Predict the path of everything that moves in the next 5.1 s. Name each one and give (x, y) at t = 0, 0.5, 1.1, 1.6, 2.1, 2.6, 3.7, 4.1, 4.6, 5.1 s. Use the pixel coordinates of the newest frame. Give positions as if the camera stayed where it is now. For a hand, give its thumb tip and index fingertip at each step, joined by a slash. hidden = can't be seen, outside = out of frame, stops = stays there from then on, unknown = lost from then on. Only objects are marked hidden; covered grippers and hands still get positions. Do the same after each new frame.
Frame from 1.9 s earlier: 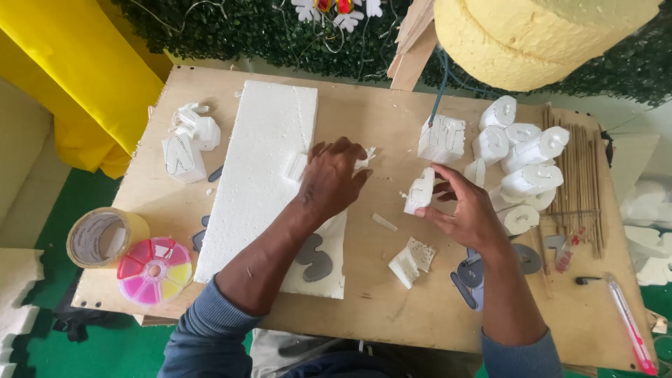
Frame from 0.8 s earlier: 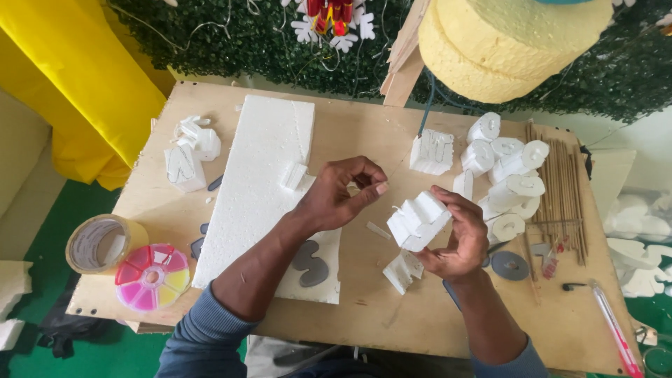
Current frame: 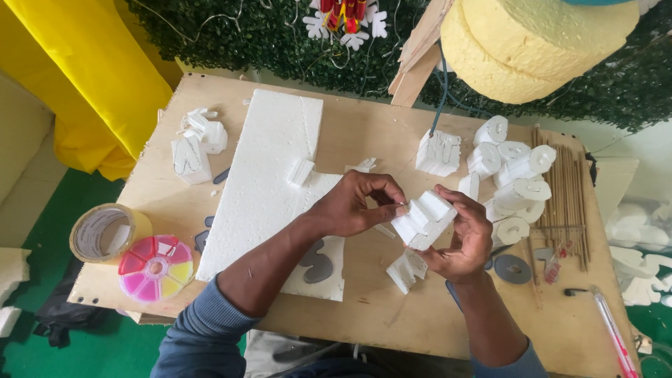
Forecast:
white carved foam numeral: (424, 219) (428, 220) (446, 216) (433, 209) (423, 209) (418, 210) (425, 206) (416, 200) (406, 200) (401, 202)
left hand: (403, 213)/(407, 206) (404, 206)/(406, 203) (394, 232)/(387, 237) (400, 199)/(407, 193) (399, 208)/(404, 203) (393, 204)/(399, 206) (406, 208)/(411, 195) (391, 187)/(397, 175) stops
right hand: (407, 240)/(461, 205) (411, 242)/(467, 204) (424, 244)/(485, 198) (418, 234)/(474, 199) (411, 230)/(457, 197) (406, 232)/(450, 196) (416, 218)/(449, 186) (416, 214)/(437, 200) (401, 231)/(418, 213) (405, 223)/(416, 193)

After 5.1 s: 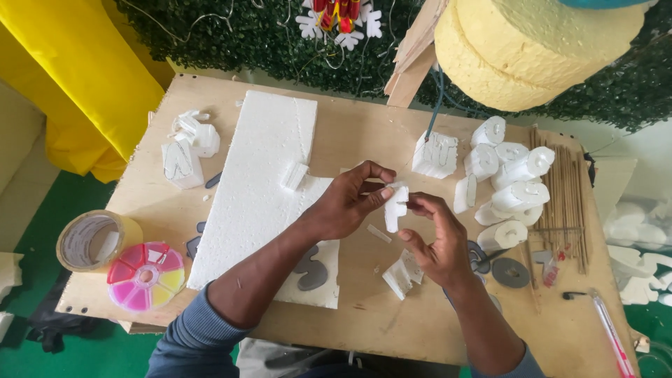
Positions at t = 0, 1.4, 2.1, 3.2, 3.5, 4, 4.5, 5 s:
white carved foam numeral: (396, 207) (405, 211) (409, 199) (406, 195) stops
left hand: (389, 193)/(395, 183) (375, 221)/(383, 210) (377, 227)/(381, 212) (376, 234)/(379, 216) stops
right hand: (400, 229)/(412, 198) (421, 223)/(407, 199) (424, 211)/(419, 182) (413, 204)/(416, 186) stops

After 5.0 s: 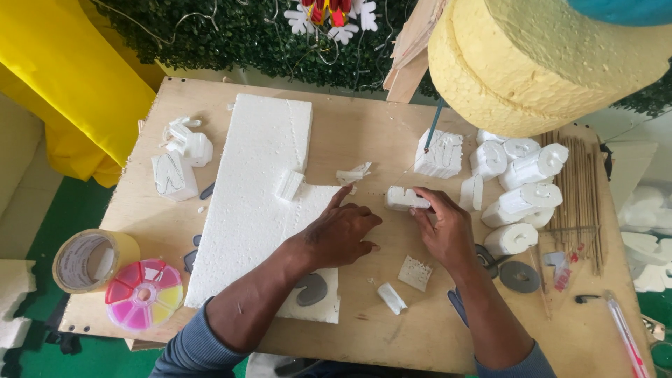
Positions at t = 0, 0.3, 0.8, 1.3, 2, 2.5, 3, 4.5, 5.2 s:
left hand: (374, 247)/(377, 227) (373, 247)/(377, 228) (379, 245)/(390, 211) (380, 247)/(395, 202) stops

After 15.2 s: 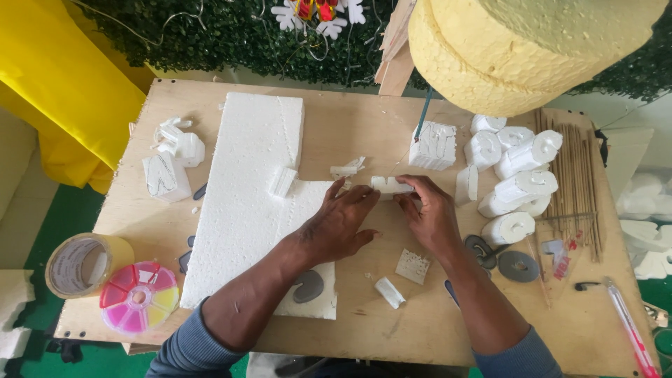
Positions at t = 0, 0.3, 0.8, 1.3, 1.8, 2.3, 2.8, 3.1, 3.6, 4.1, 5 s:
white carved foam numeral: (392, 187) (391, 187) (391, 190) (391, 191) (391, 192) (392, 193) (392, 198) (389, 212) (408, 208) (410, 201) (409, 210)
left hand: (373, 233)/(381, 196) (373, 233)/(380, 197) (374, 233)/(379, 199) (373, 235)/(379, 201) (372, 235)/(378, 201) (372, 234)/(377, 203) (372, 232)/(376, 208) (368, 226)/(371, 216) (380, 201)/(382, 185) (390, 224)/(386, 187) (357, 173)/(362, 177)
right hand: (400, 193)/(397, 179) (400, 195)/(396, 181) (400, 197)/(397, 184) (399, 200)/(396, 186) (398, 200)/(396, 187) (398, 202)/(396, 188) (399, 205)/(396, 191) (402, 215)/(397, 203) (421, 221)/(420, 211) (411, 230)/(426, 199) (410, 231)/(424, 198)

